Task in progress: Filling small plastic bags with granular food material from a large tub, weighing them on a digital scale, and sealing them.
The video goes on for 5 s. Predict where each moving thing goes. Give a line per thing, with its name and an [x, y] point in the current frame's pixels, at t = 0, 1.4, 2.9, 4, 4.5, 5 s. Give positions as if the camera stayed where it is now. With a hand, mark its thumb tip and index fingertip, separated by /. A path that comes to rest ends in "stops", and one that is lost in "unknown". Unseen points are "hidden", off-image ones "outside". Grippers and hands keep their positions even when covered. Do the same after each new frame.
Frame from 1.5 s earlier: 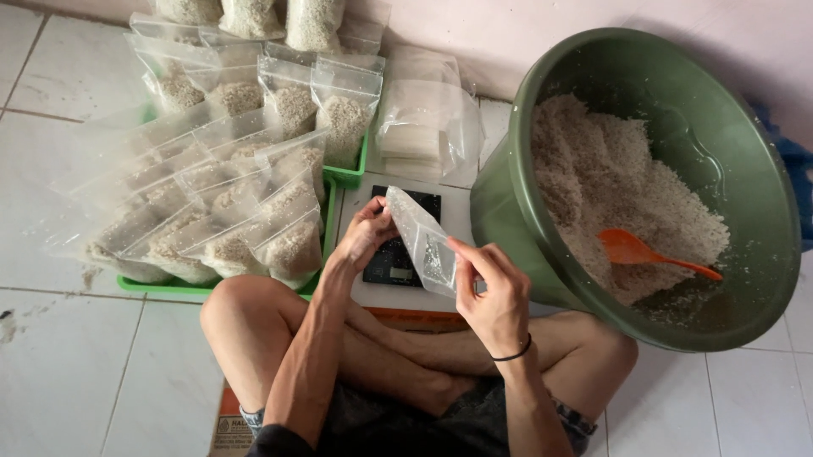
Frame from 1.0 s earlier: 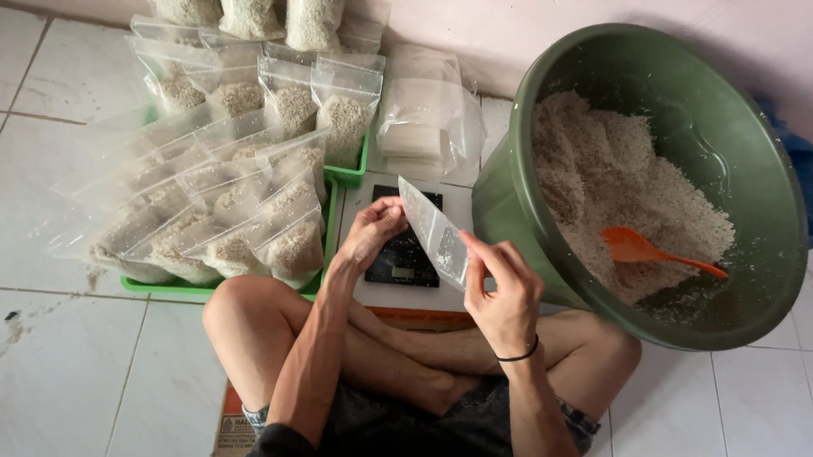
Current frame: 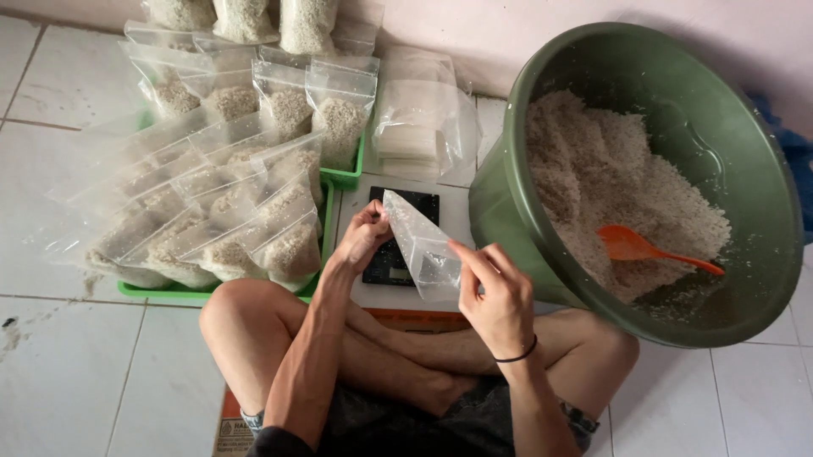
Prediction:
small clear zip bag: [423, 246] [422, 235] [430, 229] [426, 235] [427, 239] [438, 234]
left hand: [390, 214]/[387, 217] [387, 209]/[387, 211] [399, 219]/[397, 216] [444, 274]/[421, 188] [440, 269]/[421, 194] [447, 265]/[431, 206]
right hand: [470, 255]/[448, 245] [466, 252]/[446, 235] [473, 247]/[457, 228] [448, 245]/[435, 226] [454, 235]/[448, 218] [470, 229]/[461, 216]

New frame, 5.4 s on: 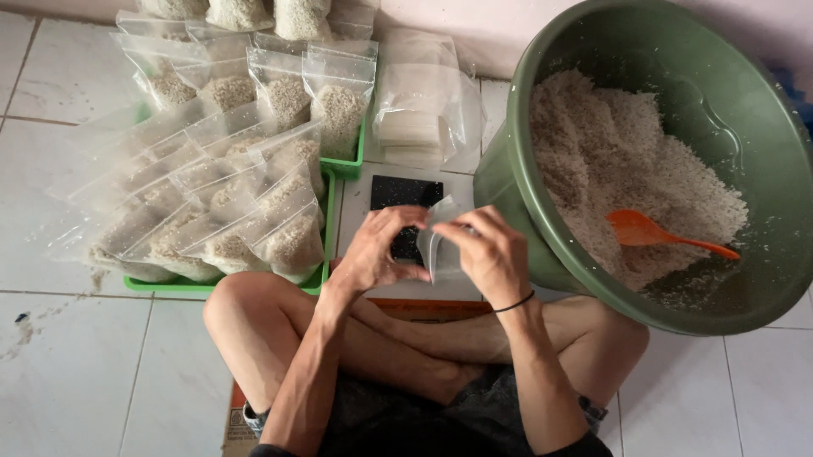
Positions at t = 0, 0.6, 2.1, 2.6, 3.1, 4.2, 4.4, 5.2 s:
small clear zip bag: [438, 245] [427, 246] [634, 156] [629, 151] [629, 165] [586, 113] [597, 117] [624, 151]
orange plastic scoop: [656, 234] [656, 234] [650, 207] [634, 217] [617, 227] [614, 234] [593, 155] [643, 219]
left hand: [434, 281]/[429, 223] [438, 283]/[432, 208] [643, 200]/[632, 111] [642, 197]/[619, 107] [636, 208]/[626, 121] [625, 150]/[574, 71] [631, 155]/[589, 78] [635, 194]/[627, 109]
right hand: [463, 228]/[440, 229] [444, 244]/[442, 231] [671, 207]/[673, 215] [586, 138]/[586, 150] [644, 225]/[651, 221] [642, 216]/[647, 211] [620, 171]/[603, 160] [669, 219]/[671, 219]

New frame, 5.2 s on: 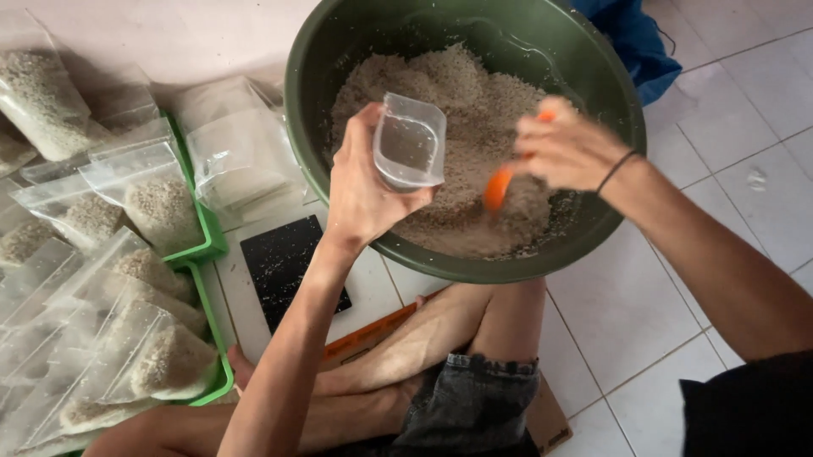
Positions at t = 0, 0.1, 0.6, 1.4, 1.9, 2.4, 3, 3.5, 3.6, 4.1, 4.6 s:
small clear zip bag: [409, 145] [424, 149] [437, 155] [434, 154] [438, 149] [439, 147] [431, 140] [429, 142] [431, 145] [432, 145] [433, 155]
orange plastic scoop: [504, 179] [512, 141] [511, 183] [478, 115] [477, 121] [465, 124] [525, 100] [509, 185] [514, 185] [520, 100] [474, 112]
left hand: [443, 181]/[389, 105] [451, 188]/[407, 110] [453, 205]/[414, 122] [461, 189]/[402, 127] [458, 183]/[407, 123] [454, 182]/[403, 123] [454, 177]/[398, 119] [453, 186]/[400, 119] [450, 188]/[398, 117] [454, 192]/[393, 112] [453, 188]/[398, 117]
right hand: [531, 166]/[533, 165] [546, 144]/[541, 138] [535, 180]/[555, 186] [522, 127]/[527, 148] [518, 137]/[533, 140] [507, 132]/[524, 146] [563, 112]/[579, 127] [530, 182]/[555, 190] [536, 179]/[552, 190] [562, 114]/[560, 143] [516, 130]/[527, 138]

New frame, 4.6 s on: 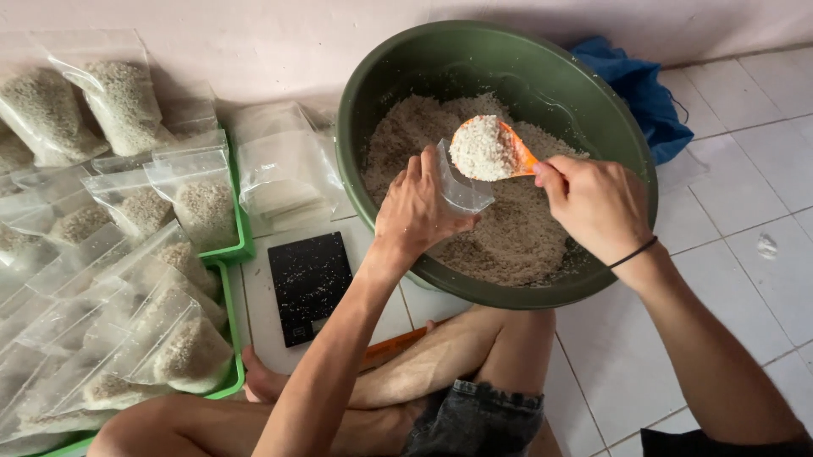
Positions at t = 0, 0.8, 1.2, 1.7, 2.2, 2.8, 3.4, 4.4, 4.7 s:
orange plastic scoop: [502, 152] [498, 159] [495, 159] [490, 160] [495, 155] [515, 224] [517, 217] [496, 181] [494, 181]
left hand: [475, 218]/[432, 151] [478, 218]/[431, 152] [478, 218]/[432, 155] [481, 218]/[432, 155] [478, 215]/[430, 154] [483, 222]/[430, 155] [473, 241]/[435, 180] [475, 239]/[429, 188] [474, 238]/[429, 187]
right hand: [538, 171]/[547, 180] [533, 175]/[544, 183] [532, 176]/[545, 185] [523, 178]/[534, 178] [540, 176]/[548, 175] [539, 212]/[562, 222] [543, 217]/[544, 234] [527, 198]/[537, 199] [526, 196]/[539, 203]

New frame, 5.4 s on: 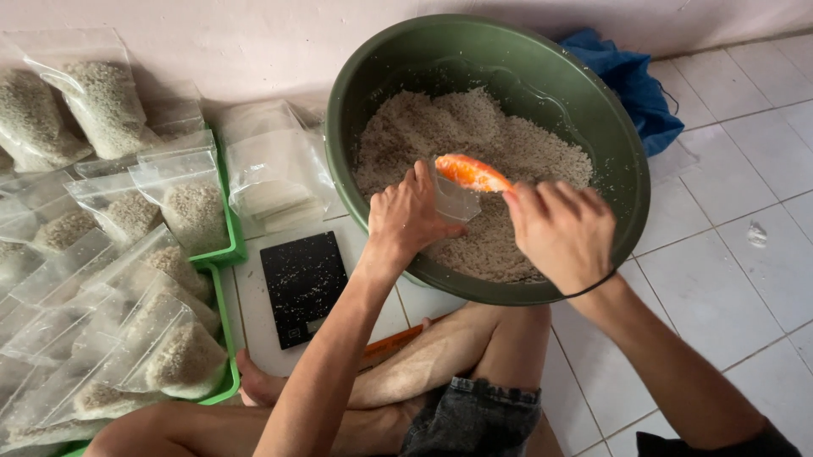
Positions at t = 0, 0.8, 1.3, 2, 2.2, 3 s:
orange plastic scoop: [480, 175] [508, 211] [513, 193] [491, 175] stops
right hand: [514, 192]/[526, 190] [531, 205]/[549, 220] [547, 190]/[549, 214] [525, 189]/[531, 198] [524, 190]/[527, 192] [520, 194]/[523, 192]

